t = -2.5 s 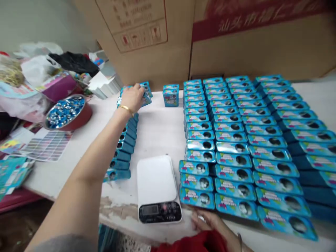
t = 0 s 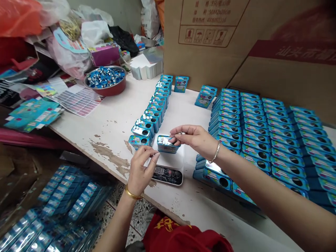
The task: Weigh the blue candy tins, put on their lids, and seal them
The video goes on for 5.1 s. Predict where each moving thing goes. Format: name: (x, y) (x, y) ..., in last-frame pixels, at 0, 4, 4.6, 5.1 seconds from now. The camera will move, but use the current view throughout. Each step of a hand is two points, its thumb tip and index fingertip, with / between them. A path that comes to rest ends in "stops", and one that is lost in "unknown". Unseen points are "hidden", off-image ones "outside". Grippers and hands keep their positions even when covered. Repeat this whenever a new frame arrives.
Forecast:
blue candy tin: (181, 84) (181, 78) (180, 133) (172, 148)
small white candies: (172, 139) hidden hidden (272, 205)
left hand: (158, 155)/(160, 156) (181, 80)/(185, 69) (179, 132)/(183, 126) (163, 153)/(165, 142)

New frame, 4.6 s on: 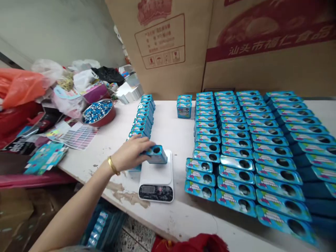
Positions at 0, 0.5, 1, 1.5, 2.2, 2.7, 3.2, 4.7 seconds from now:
blue candy tin: (156, 154) (153, 169) stops
small white candies: hidden (235, 221) (164, 171) (160, 160) (158, 166) (156, 172) (158, 168) (166, 171)
left hand: (152, 154)/(157, 147) (139, 179)/(139, 168) (136, 193)/(134, 187) stops

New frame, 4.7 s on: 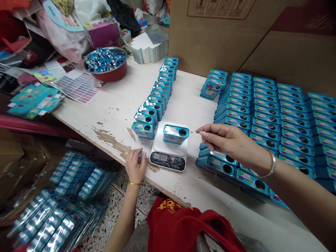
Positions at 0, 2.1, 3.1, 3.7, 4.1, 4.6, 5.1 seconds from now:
blue candy tin: (143, 130) (145, 129) (178, 130) (175, 132) (175, 132) (188, 140) (182, 136)
small white candies: (204, 135) (265, 165) (243, 170) (208, 138) (191, 124) (196, 155) (206, 145)
left hand: (145, 154)/(143, 150) (147, 132)/(146, 125) (177, 133)/(177, 122) (140, 154)/(139, 151) (140, 153)/(139, 149) (176, 138)/(185, 130) (174, 137)/(184, 128)
right hand: (198, 133)/(195, 135) (262, 161)/(249, 155) (236, 170)/(222, 168) (198, 141)/(197, 142) (181, 127)/(183, 129) (195, 140)/(191, 144) (204, 128)/(197, 141)

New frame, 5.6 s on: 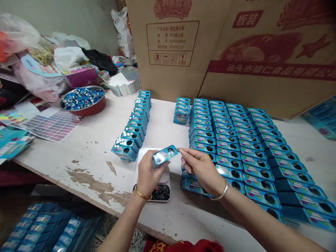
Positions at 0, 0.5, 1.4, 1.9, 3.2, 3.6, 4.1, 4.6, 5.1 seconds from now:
blue candy tin: (165, 156) (179, 119) (183, 117) (185, 122) stops
blue candy tin: (124, 152) (124, 152) (124, 152) (129, 153) (155, 162) stops
small white candies: (200, 169) (225, 161) (239, 169) (239, 170) (191, 195) (173, 168) hidden hidden hidden
left hand: (167, 161)/(162, 153) (181, 123)/(178, 115) (187, 114)/(188, 115) (141, 149)/(134, 141) (124, 176)/(123, 172) (123, 181)/(123, 178) (126, 179)/(127, 176) (125, 178)/(124, 170) (148, 177)/(145, 160)
right hand: (181, 149)/(177, 151) (218, 145)/(211, 149) (231, 151)/(219, 156) (234, 170)/(230, 160) (184, 197)/(181, 196) (163, 172)/(168, 174) (161, 160)/(157, 157) (183, 217)/(190, 230) (188, 216)/(190, 227)

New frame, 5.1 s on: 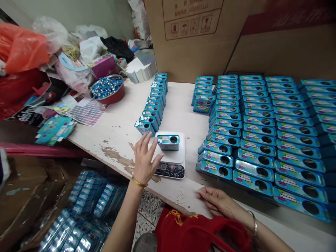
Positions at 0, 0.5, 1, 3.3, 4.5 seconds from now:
blue candy tin: (144, 128) (144, 128) (144, 128) (147, 127) (167, 142)
left hand: (162, 154)/(159, 138) (169, 148)/(168, 131) (137, 161)/(136, 156) (145, 132)/(144, 130) (142, 156)/(141, 157)
right hand: (200, 190)/(201, 200) (200, 189)/(201, 199) (201, 195)/(199, 202) (202, 199)/(204, 208) (198, 198)/(204, 210)

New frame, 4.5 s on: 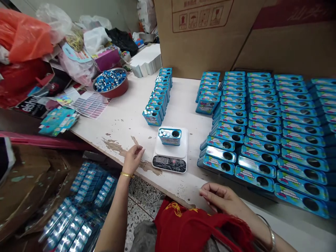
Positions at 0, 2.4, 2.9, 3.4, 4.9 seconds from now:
blue candy tin: (170, 137) (170, 137) (170, 137) (170, 137) (175, 132)
left hand: (144, 149)/(143, 150) (145, 154)/(143, 150) (145, 154)/(143, 150) (144, 155)/(143, 151) (183, 134)/(182, 126)

